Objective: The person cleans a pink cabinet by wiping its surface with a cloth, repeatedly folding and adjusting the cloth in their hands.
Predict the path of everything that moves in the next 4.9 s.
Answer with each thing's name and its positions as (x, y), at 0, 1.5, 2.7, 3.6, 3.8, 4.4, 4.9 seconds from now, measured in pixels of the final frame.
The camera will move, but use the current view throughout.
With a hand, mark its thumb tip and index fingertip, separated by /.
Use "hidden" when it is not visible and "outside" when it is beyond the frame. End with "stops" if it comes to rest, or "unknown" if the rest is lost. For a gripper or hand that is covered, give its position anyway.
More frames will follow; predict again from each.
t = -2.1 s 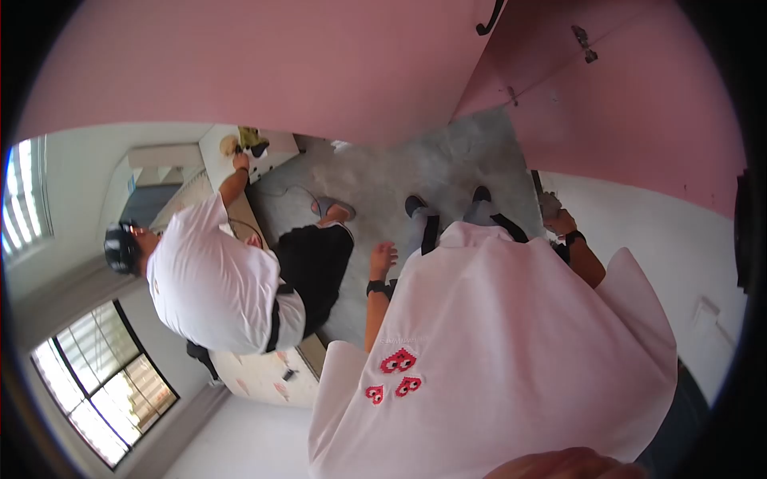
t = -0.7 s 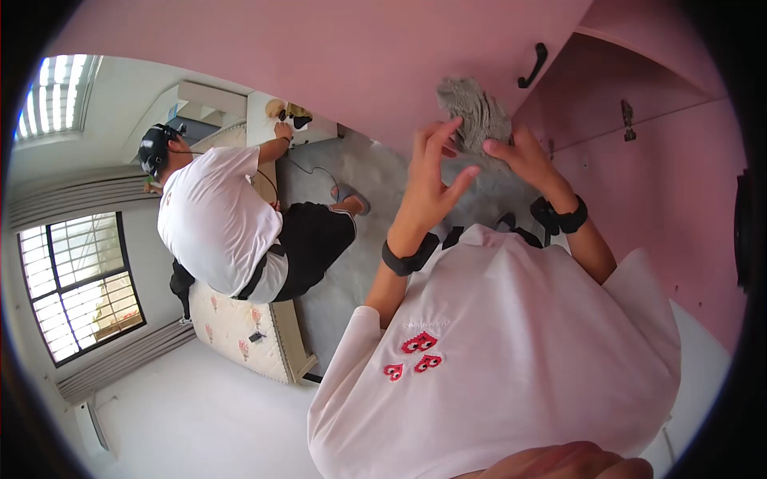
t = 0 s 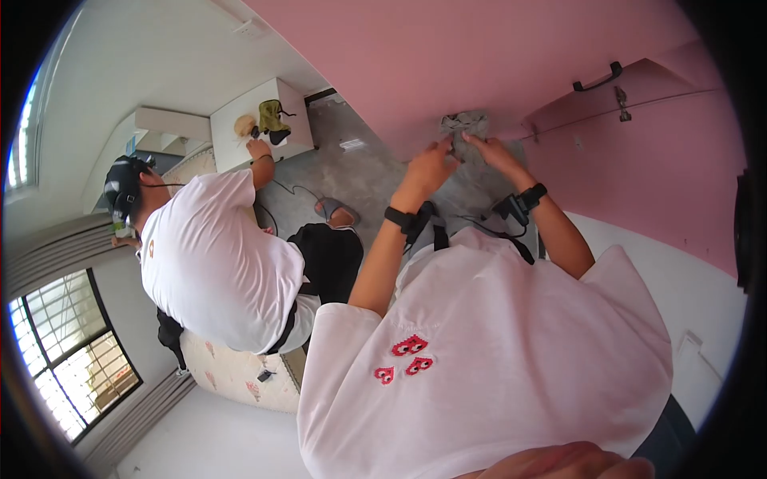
grey cleaning cloth: (465, 127) (568, 196) (408, 146) (397, 142) (390, 148) (416, 159) (399, 145)
left hand: (458, 158)/(448, 138) (532, 235)/(527, 219) (417, 169)/(403, 131) (417, 156)/(404, 121) (399, 162)/(391, 129) (419, 180)/(410, 146) (399, 169)/(403, 134)
right hand: (461, 133)/(463, 143) (564, 196)/(559, 210) (468, 199)/(456, 177) (433, 177)/(419, 137) (407, 165)/(398, 137) (426, 197)/(412, 160) (423, 155)/(410, 137)

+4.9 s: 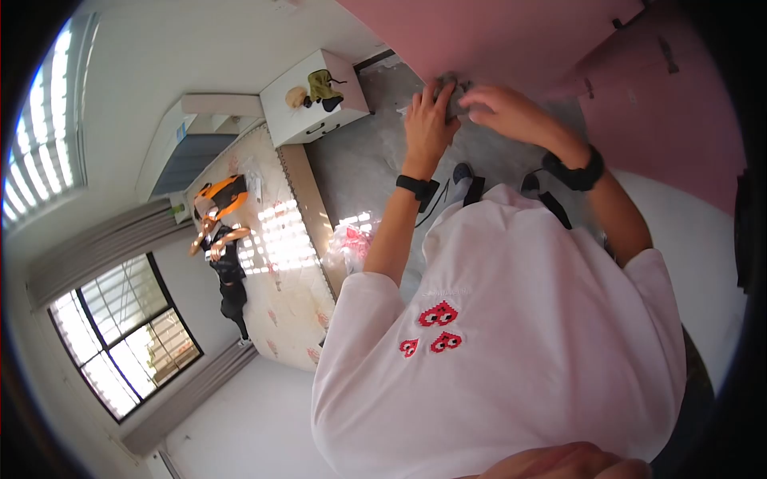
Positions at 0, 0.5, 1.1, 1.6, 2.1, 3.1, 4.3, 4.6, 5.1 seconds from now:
grey cleaning cloth: (451, 96) (402, 216) (431, 77) (552, 26) (567, 53) (402, 212) (437, 217) (446, 207) (456, 125)
left hand: (454, 120)/(452, 84) (407, 217)/(400, 204) (444, 98)/(431, 60) (547, 55)/(569, 18) (566, 69)/(590, 56) (406, 211)/(399, 204) (440, 224)/(431, 220) (450, 204)/(439, 191) (457, 150)/(454, 114)
right hand: (474, 101)/(459, 84) (531, 187)/(528, 178) (480, 119)/(472, 67) (573, 92)/(581, 45) (571, 82)/(570, 61) (556, 246)/(547, 190) (656, 287)/(649, 258) (622, 195)/(622, 189) (616, 133)/(609, 123)

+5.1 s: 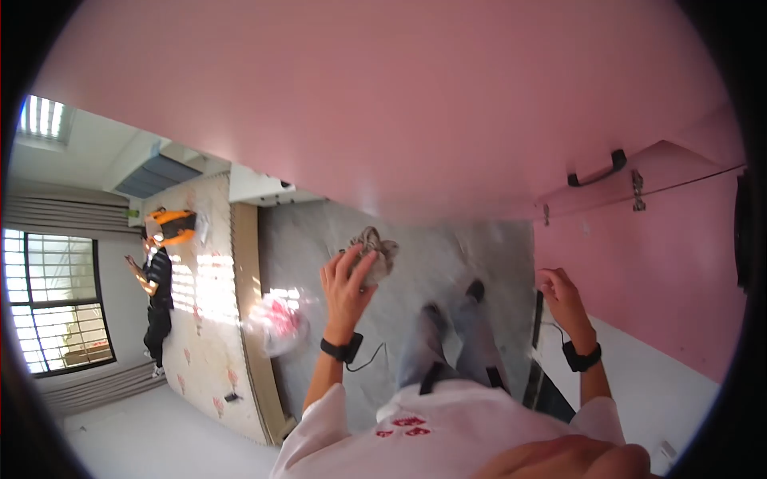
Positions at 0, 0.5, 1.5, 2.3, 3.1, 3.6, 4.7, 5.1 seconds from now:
grey cleaning cloth: (373, 256) (395, 200) (407, 220) (400, 219) (395, 220) (394, 216) (466, 216) (366, 221)
left hand: (368, 278)/(371, 247) (397, 196)/(400, 206) (401, 220)/(411, 223) (393, 217)/(401, 218) (394, 220)/(397, 220) (392, 216)/(391, 219) (470, 214)/(475, 211) (385, 211)/(374, 209)
right hand: (546, 284)/(541, 273) (521, 214)/(516, 206) (565, 435)/(599, 424) (438, 351)/(446, 334) (466, 375)/(472, 362) (582, 448)/(590, 447) (449, 239)/(472, 220) (365, 248)/(359, 240)

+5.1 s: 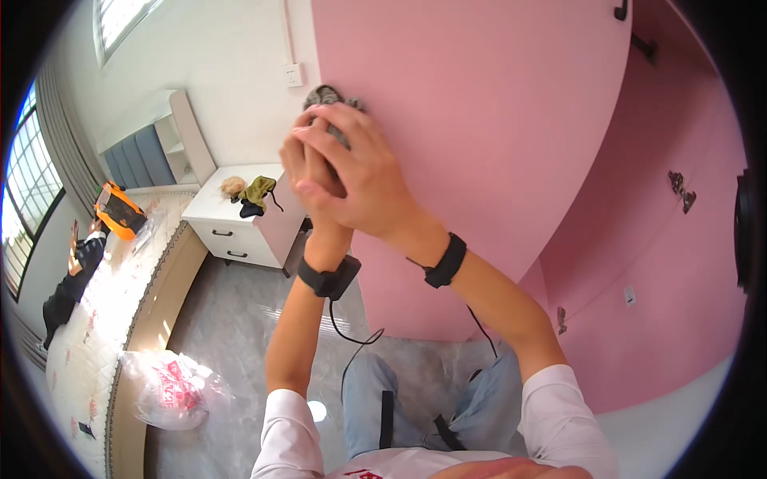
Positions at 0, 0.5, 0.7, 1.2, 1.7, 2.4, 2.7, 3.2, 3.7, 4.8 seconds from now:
grey cleaning cloth: (331, 117) (562, 127) (596, 178) (485, 140) (344, 155) (583, 197) (571, 200) (427, 177) (376, 204) (387, 207)
left hand: (364, 142)/(350, 111) (558, 156)/(566, 132) (591, 195)/(599, 185) (489, 166)/(497, 141) (373, 183)/(365, 159) (590, 220)/(598, 206) (571, 221)/(580, 212) (430, 193)/(426, 170) (382, 213)/(369, 186) (392, 220)/(383, 197)
right hand: (309, 176)/(306, 129) (538, 163)/(566, 125) (586, 202)/(609, 176) (447, 176)/(493, 129) (318, 212)/(315, 167) (593, 220)/(605, 198) (577, 223)/(588, 195) (428, 220)/(425, 178) (382, 267)/(373, 221) (377, 249)/(385, 215)

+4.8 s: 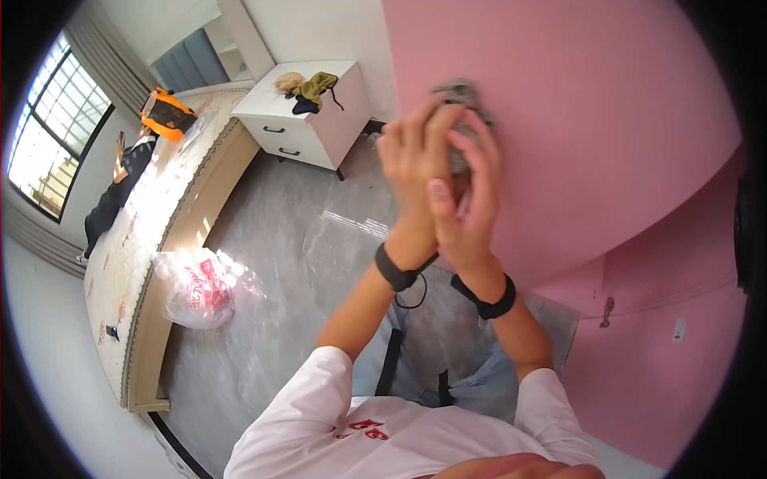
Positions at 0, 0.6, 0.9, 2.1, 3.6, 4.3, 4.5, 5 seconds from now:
grey cleaning cloth: (458, 120) (489, 109) (491, 130) (365, 385) (561, 340) (476, 64) (502, 55) (645, 163)
left hand: (462, 139)/(455, 106) (487, 128)/(478, 98) (505, 133)/(508, 119) (342, 371)/(364, 362) (517, 335)/(534, 314) (482, 97)/(447, 32) (522, 102)/(466, 14) (645, 202)/(675, 161)
right hand: (433, 176)/(454, 131) (428, 185)/(487, 144) (492, 208)/(512, 181) (655, 203)/(645, 182) (621, 165)/(614, 152) (474, 207)/(469, 140) (486, 172)/(503, 87) (662, 219)/(688, 182)

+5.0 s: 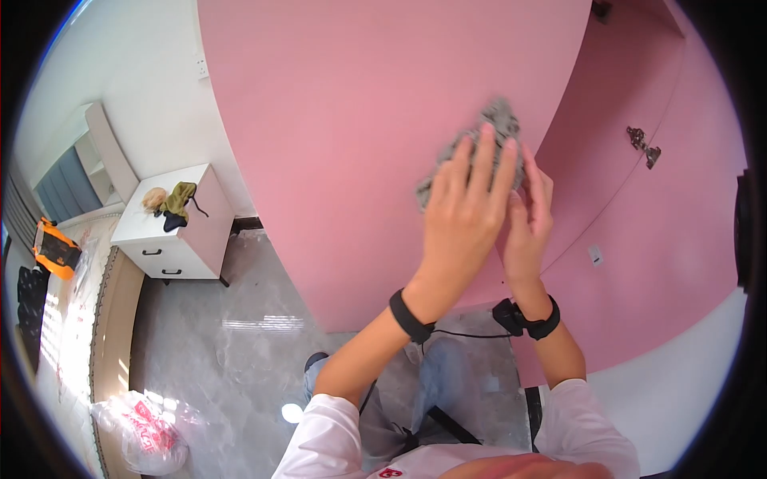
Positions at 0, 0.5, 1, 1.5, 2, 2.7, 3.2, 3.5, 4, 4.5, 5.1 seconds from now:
grey cleaning cloth: (479, 156) (499, 184) (323, 157) (277, 195) (429, 171) (510, 205) (286, 199) (267, 237) (498, 218) (466, 217) (257, 238)
left hand: (492, 186)/(504, 140) (518, 213)/(533, 180) (359, 196)/(328, 163) (305, 216)/(273, 195) (453, 194)/(458, 163) (493, 271)/(518, 240) (311, 261)/(288, 230) (302, 273)/(276, 260) (487, 265)/(501, 232) (441, 273)/(458, 238) (270, 290)/(247, 247)
right hand: (514, 189)/(527, 147) (530, 199)/(531, 170) (338, 183)/(333, 142) (285, 224)/(272, 185) (468, 204)/(466, 168) (529, 213)/(527, 195) (291, 208)/(299, 191) (277, 232)/(281, 211) (512, 219)/(511, 211) (472, 214)/(482, 199) (258, 248)/(265, 212)

